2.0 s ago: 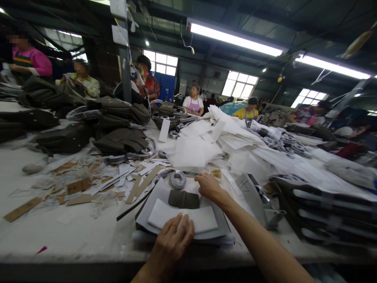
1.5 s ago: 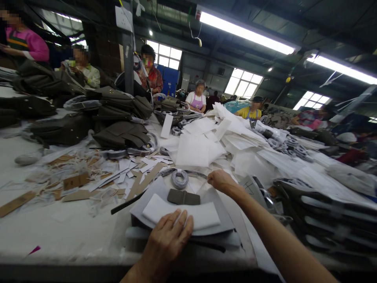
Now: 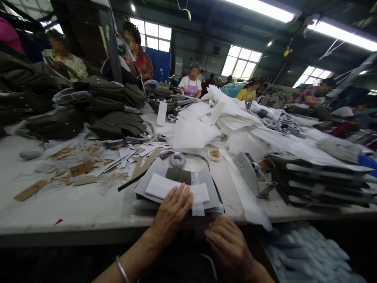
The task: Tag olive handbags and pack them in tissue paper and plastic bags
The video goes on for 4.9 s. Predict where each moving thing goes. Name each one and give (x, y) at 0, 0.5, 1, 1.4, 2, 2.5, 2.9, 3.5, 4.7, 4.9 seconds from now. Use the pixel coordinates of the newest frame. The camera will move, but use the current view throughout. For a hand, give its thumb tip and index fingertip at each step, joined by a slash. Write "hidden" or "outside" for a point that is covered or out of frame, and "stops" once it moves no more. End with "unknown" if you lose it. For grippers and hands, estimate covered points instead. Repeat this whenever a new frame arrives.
translucent white wrapping strip: (198, 200) (198, 198) (196, 199) (197, 198) (198, 207) (199, 194) (198, 193) (198, 186) stops
left hand: (188, 205)/(193, 194) (188, 206)/(198, 195) (188, 208)/(196, 197) (190, 209)/(198, 197) (191, 208)/(199, 197) (190, 210)/(199, 198) (199, 211)/(201, 204) (193, 198)/(195, 202) (198, 205)/(205, 201) (197, 206)/(204, 201)
right hand: (211, 234)/(203, 231) (206, 223)/(197, 219) (204, 234)/(197, 229) (210, 229)/(201, 218) (213, 226)/(202, 229) (209, 212)/(200, 213) (205, 205)/(198, 206) (200, 194)/(199, 196) (270, 184)/(274, 184) (260, 182)/(263, 180)

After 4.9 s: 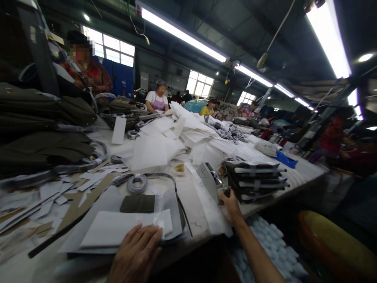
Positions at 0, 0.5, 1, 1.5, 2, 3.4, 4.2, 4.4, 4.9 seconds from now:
olive handbag with foam padding: (132, 220) (133, 221) (134, 219) (133, 223) (132, 221) (146, 222) (152, 214) stops
translucent white wrapping strip: (158, 216) (159, 215) (159, 213) (159, 214) (158, 220) (172, 208) stops
piece of clear tape: hidden (220, 185) (199, 198) (159, 223) (159, 222) hidden hidden hidden hidden
left hand: (155, 243)/(165, 233) (157, 242)/(166, 233) (157, 247)/(165, 234) (157, 246)/(164, 235) (158, 243)/(163, 232) (136, 248)/(138, 231) (106, 266)/(127, 242) (110, 256)/(127, 237) (111, 257)/(128, 238)
right hand: (220, 191)/(222, 188) (220, 183)/(221, 185) unknown

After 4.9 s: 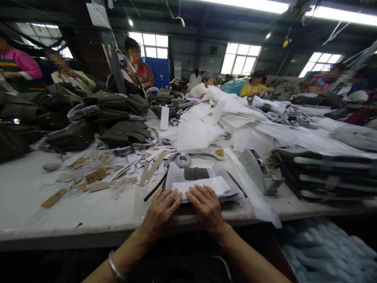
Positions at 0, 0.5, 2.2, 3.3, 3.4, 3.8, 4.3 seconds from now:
olive handbag with foam padding: (197, 183) (199, 181) (193, 184) (188, 190) (188, 189) (189, 185) (189, 185)
translucent white wrapping strip: hidden hidden (248, 182) (167, 196) (171, 203) (172, 203) (173, 189)
left hand: (173, 205)/(182, 196) (172, 199)/(182, 192) (167, 204)/(177, 196) (171, 205)/(177, 199) (171, 205)/(176, 199) (169, 205)/(174, 194) (169, 203)/(171, 189)
right hand: (194, 200)/(186, 194) (187, 200)/(181, 189) (247, 174)/(249, 178) (165, 206)/(159, 197) (168, 194)/(161, 180) (180, 188)/(166, 171) (179, 195)/(167, 175)

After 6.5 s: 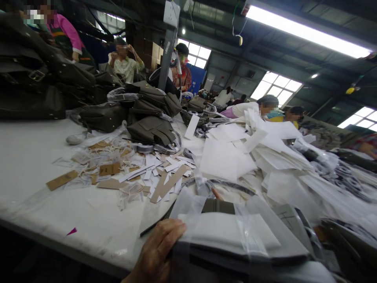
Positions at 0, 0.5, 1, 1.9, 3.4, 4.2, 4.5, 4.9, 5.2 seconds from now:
olive handbag with foam padding: (224, 230) (220, 217) (220, 219) (226, 243) (230, 234) (229, 232) (230, 232) (233, 239) (236, 242)
translucent white wrapping strip: (187, 224) (186, 214) (184, 236) (198, 259) (203, 256) (200, 255) (198, 261) (200, 265) (206, 246)
left hand: (171, 241)/(184, 227) (176, 241)/(178, 222) (178, 234)/(184, 220) (182, 247)/(203, 242) (202, 247)/(203, 247) (203, 243)/(210, 235) (201, 239)/(210, 231) (207, 255)/(211, 240) (211, 262)/(215, 242)

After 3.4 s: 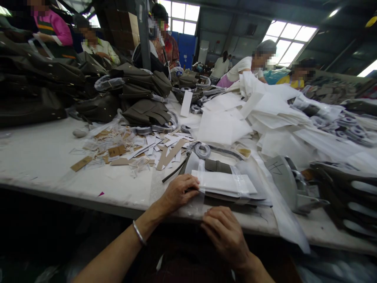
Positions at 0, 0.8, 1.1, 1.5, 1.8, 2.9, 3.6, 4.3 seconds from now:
olive handbag with foam padding: (219, 180) (219, 179) (220, 179) (222, 183) (223, 184) (225, 186) (226, 186) (218, 184)
translucent white wrapping strip: (199, 197) (196, 197) (196, 200) (196, 201) (200, 190) (202, 191) (200, 183) (200, 186)
left hand: (197, 192)/(198, 192) (199, 190)/(204, 183) (197, 188)/(203, 181) (202, 197)/(204, 187) (204, 199)/(206, 186) (203, 200)/(201, 197) (198, 190)/(200, 194) (203, 207)/(212, 200)
right hand: (206, 222)/(200, 217) (199, 220)/(193, 224) (198, 230)/(192, 235) (197, 235)/(192, 236) (195, 233)/(191, 237) (202, 185)/(204, 190) (201, 185)/(202, 190) (248, 176)/(249, 172)

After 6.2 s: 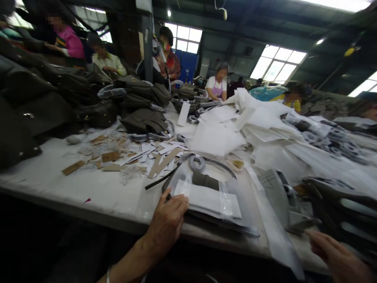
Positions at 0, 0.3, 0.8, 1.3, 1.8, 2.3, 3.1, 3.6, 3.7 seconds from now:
translucent white wrapping strip: (185, 189) (183, 188) (179, 193) (183, 188) (182, 185) stops
piece of clear tape: (305, 234) (210, 199) (179, 196) (184, 188) hidden hidden hidden hidden hidden
left hand: (178, 211)/(191, 208) (181, 212)/(191, 208) (183, 212)/(190, 204) (182, 212)/(190, 207) (194, 208)/(198, 208) (217, 188)/(216, 184) (216, 182)/(213, 179) stops
right hand: (306, 231)/(303, 234) (212, 197)/(215, 202) (184, 197)/(183, 194) (184, 179)/(184, 168) (216, 214)/(215, 195) (216, 208)/(215, 197) (219, 203)/(220, 186) (228, 226)/(214, 212) (230, 229)/(214, 215)

